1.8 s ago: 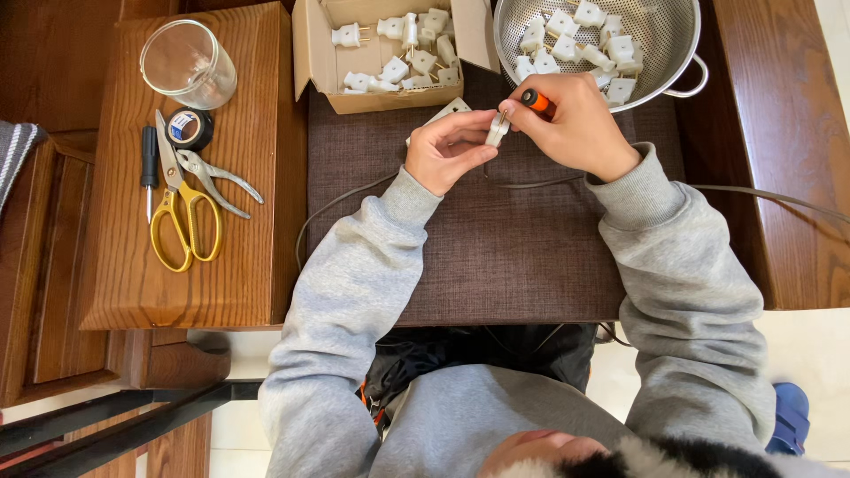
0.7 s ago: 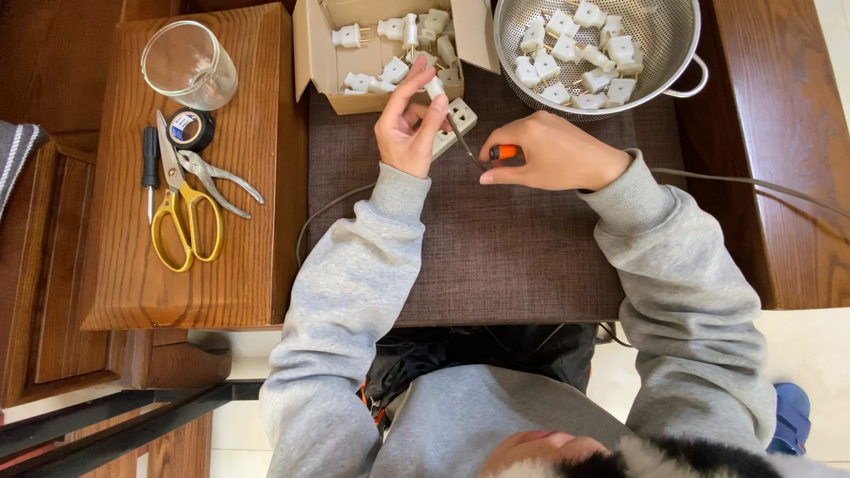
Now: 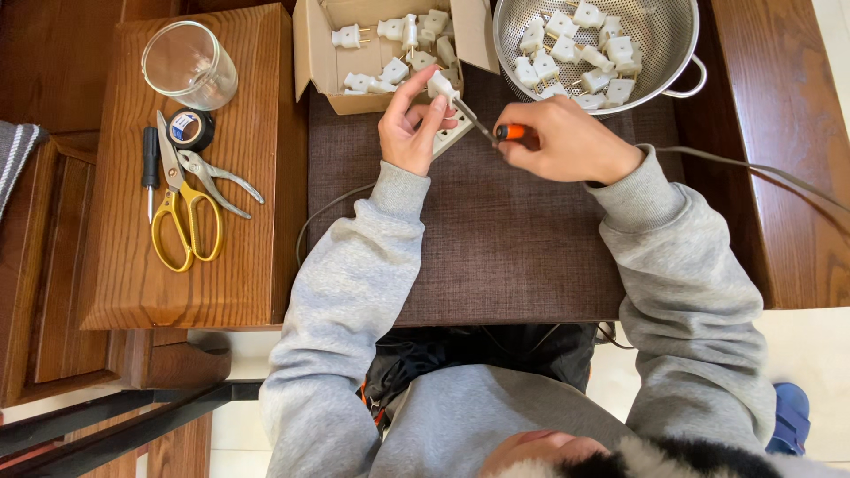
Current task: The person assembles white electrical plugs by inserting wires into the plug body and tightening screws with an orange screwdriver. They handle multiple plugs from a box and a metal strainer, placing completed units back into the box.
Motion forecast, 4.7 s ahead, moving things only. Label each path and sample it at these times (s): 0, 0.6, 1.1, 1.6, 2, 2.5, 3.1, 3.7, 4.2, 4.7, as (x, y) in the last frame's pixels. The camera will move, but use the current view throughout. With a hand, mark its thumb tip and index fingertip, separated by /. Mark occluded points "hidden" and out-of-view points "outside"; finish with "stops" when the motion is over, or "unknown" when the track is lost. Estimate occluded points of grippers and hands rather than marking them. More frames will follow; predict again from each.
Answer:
white plug with gray cord: (441, 86) (471, 107) (458, 101) (456, 98) (456, 105) (456, 102) (458, 104) (460, 103) (463, 103) (471, 99)
orange screwdriver: (515, 133) (537, 91) (493, 67) (495, 70) (494, 75) (496, 78) (490, 81) (504, 132) stops
left hand: (444, 98)/(434, 69) (471, 126)/(468, 92) (461, 117)/(460, 77) (465, 115)/(453, 92) (464, 121)/(447, 105) (464, 117)/(447, 110) (466, 123)/(447, 110) (456, 150)/(449, 98) (439, 161)/(427, 126) (445, 154)/(433, 119)
right hand: (506, 146)/(505, 143) (528, 98)/(527, 90) (489, 64)/(485, 65) (489, 64)/(484, 63) (489, 73)/(485, 70) (493, 79)/(488, 76) (493, 69)/(483, 66) (504, 144)/(509, 130) (499, 124)/(495, 104) (507, 133)/(510, 119)

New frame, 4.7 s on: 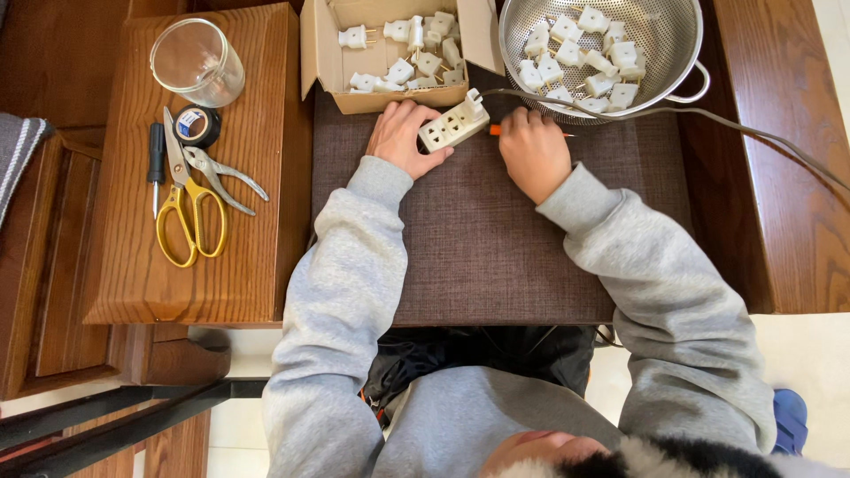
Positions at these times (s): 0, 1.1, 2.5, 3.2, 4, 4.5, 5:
orange screwdriver: (505, 130) (545, 138) stops
right hand: (509, 135)/(513, 121) (477, 152)/(479, 152) (468, 155)/(478, 147) stops

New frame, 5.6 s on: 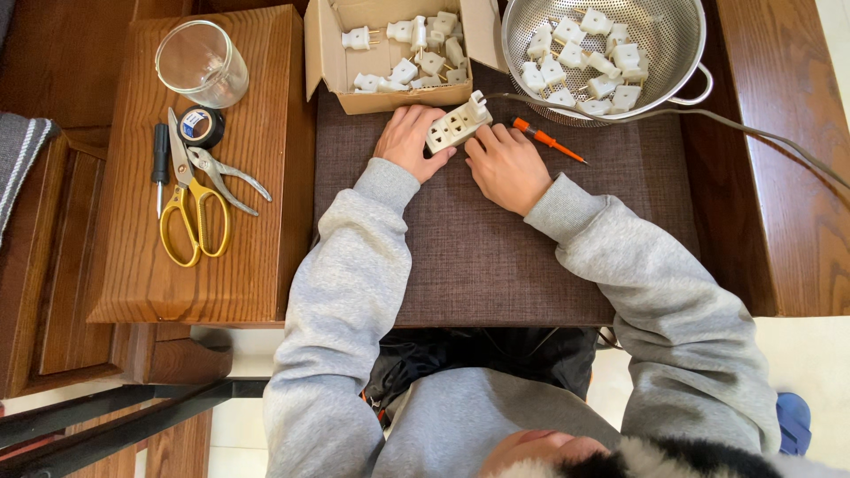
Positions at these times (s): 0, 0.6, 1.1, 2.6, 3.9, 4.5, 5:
right hand: (469, 159)/(479, 154) (468, 160)/(475, 157) (468, 159)/(477, 157) (466, 163)/(473, 162) (478, 178)/(480, 181) stops

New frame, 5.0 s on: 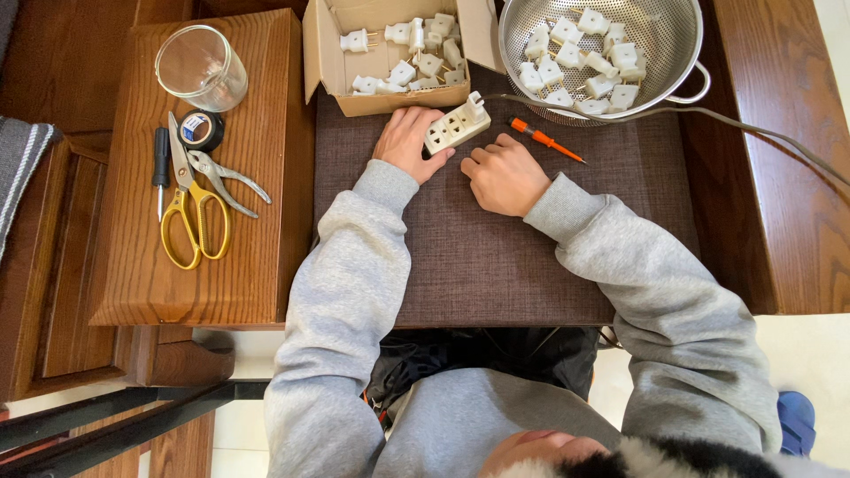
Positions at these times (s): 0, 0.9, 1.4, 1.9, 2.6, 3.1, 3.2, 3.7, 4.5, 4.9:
white plug with gray cord: (475, 104) (475, 104) (475, 104) (474, 103) (474, 104) (479, 108) (479, 106) (494, 105) (458, 128) (447, 124)
cream power strip: (456, 127) (456, 127) (456, 127) (456, 127) (451, 133) (453, 134) (452, 134) (460, 132) (406, 136) (406, 136)
left hand: (448, 155)/(442, 118) (448, 155)/(442, 119) (449, 154)/(443, 119) (449, 154)/(443, 118) (462, 147)/(451, 113) (459, 151)/(453, 117) (460, 151)/(455, 117) (454, 153)/(453, 121) (467, 133)/(463, 129) (451, 130)/(453, 117)
right hand: (473, 174)/(475, 175) (474, 174)/(476, 176) (474, 171)/(476, 172) (471, 141)/(473, 119) (464, 140)/(455, 98) (473, 132)/(462, 95) (474, 131)/(462, 95) (492, 131)/(473, 96) (472, 150)/(470, 117) (504, 113)/(499, 91)

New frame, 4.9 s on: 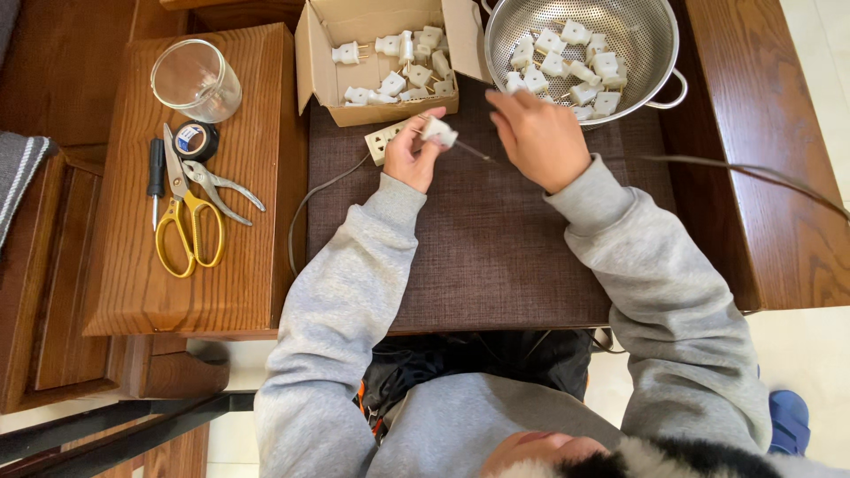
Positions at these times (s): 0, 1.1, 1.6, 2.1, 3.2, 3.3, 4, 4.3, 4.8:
white plug with gray cord: (438, 133) (424, 114) (417, 112) (423, 108) (413, 105) (417, 105) (431, 117) (406, 105) (417, 107)
orange screwdriver: hidden hidden (498, 104) (482, 107) (503, 140) (496, 158) (477, 156) (496, 151) (500, 119)
left hand: (442, 138)/(444, 125) (424, 122)/(414, 96) (417, 120)/(403, 97) (426, 120)/(412, 92) (413, 114)/(412, 107) (417, 116)/(414, 109) (431, 126)/(425, 120) (406, 112)/(401, 110) (419, 115)/(409, 91)
right hand: (493, 121)/(487, 99) (490, 121)/(483, 93) (516, 102)/(523, 98) (498, 109)/(499, 101) (498, 133)/(500, 127) (489, 148)/(489, 140) (471, 150)/(465, 141) (481, 149)/(473, 121) (518, 114)/(517, 100)

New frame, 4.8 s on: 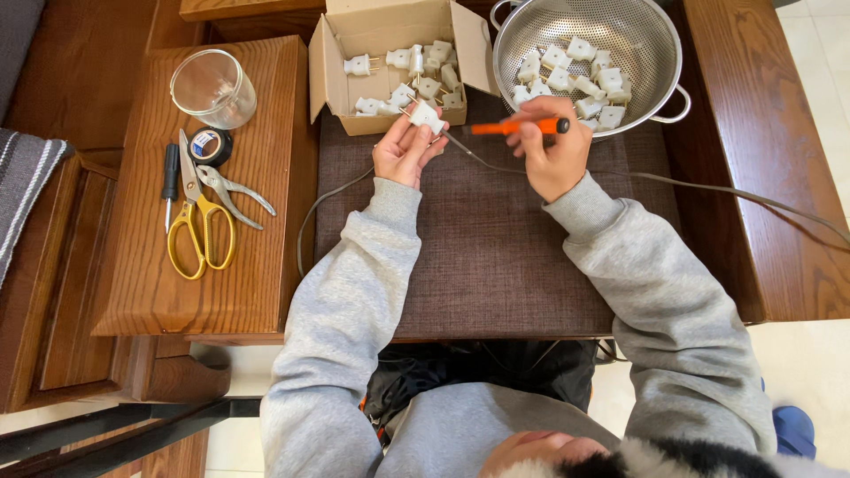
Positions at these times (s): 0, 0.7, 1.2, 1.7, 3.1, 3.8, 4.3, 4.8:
orange screwdriver: (514, 127) (511, 110) (501, 118) (505, 115) (481, 140) stops
right hand: (527, 125)/(525, 111) (522, 109)/(535, 108) (516, 116)/(525, 116) (524, 111)/(531, 114) (493, 145)/(496, 146) (493, 138)/(504, 137) (489, 142)/(493, 132) (496, 135)/(493, 129)

